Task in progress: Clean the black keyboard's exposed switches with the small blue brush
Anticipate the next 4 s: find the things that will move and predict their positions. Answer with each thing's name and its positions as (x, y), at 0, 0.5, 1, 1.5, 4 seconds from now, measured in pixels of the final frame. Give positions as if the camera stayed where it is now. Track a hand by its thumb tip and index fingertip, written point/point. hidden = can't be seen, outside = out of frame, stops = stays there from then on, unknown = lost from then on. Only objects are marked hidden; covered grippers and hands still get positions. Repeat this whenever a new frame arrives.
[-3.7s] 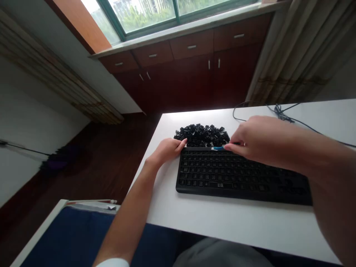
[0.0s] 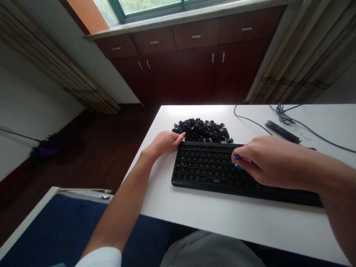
small blue brush: (238, 161) (244, 149) (247, 158) (234, 162) hidden
right hand: (238, 161)/(253, 171) (246, 148)/(256, 155) (246, 159)/(258, 167) (236, 163)/(251, 173) unknown

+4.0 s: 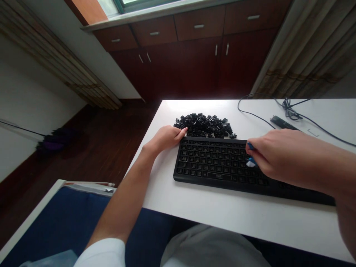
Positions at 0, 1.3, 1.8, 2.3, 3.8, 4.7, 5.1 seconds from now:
small blue brush: hidden (222, 152) (214, 161) (232, 169) (222, 169) (218, 150) (219, 145)

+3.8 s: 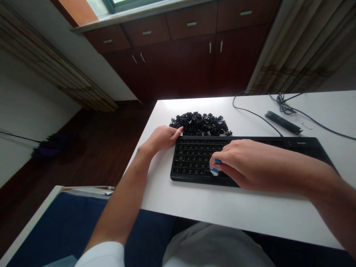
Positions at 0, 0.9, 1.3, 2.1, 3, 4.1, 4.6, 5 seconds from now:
small blue brush: (216, 167) (213, 148) (213, 143) (211, 151) (240, 134) (229, 166) (217, 146) (221, 163)
right hand: (219, 168)/(227, 175) (211, 150)/(218, 155) (211, 143)/(210, 147) (208, 154)/(214, 161) (231, 137)/(246, 146) (225, 171)/(242, 182) (215, 148)/(212, 147) (217, 162)/(223, 167)

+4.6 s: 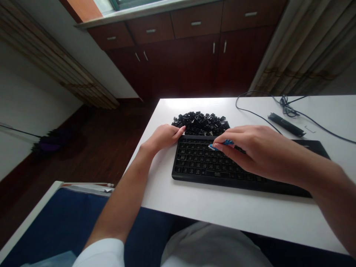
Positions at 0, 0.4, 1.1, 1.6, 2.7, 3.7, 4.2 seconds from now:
small blue brush: (221, 145) (224, 162) (223, 152) (222, 164) (212, 166) (234, 138) (241, 143)
right hand: (220, 147)/(216, 146) (221, 161)/(226, 167) (222, 151)/(225, 158) (219, 161)/(216, 169) (209, 166)/(213, 174) (233, 135)/(243, 146) (242, 147)/(254, 159)

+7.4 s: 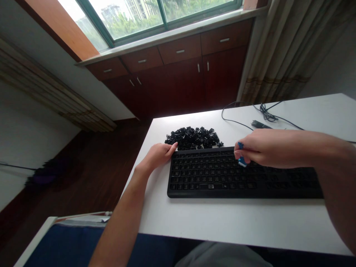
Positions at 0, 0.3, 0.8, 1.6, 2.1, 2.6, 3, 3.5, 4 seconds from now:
small blue brush: (241, 154) (251, 144) (232, 149) (196, 160) (171, 176) (175, 178) (196, 174) hidden hidden
right hand: (238, 154)/(251, 163) (251, 155)/(264, 162) (262, 176)/(269, 181) (192, 160)/(194, 163) (167, 177)/(176, 183) (179, 181)/(188, 190) (197, 176)/(212, 182) unknown

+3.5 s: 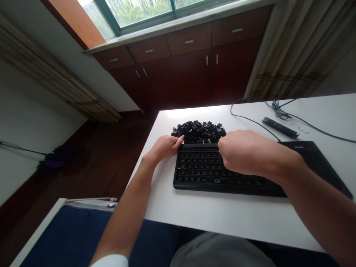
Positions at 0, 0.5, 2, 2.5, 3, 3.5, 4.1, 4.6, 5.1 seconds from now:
small blue brush: hidden hidden (253, 141) (253, 152) (247, 155) (244, 163) (189, 146) (192, 172) (202, 162)

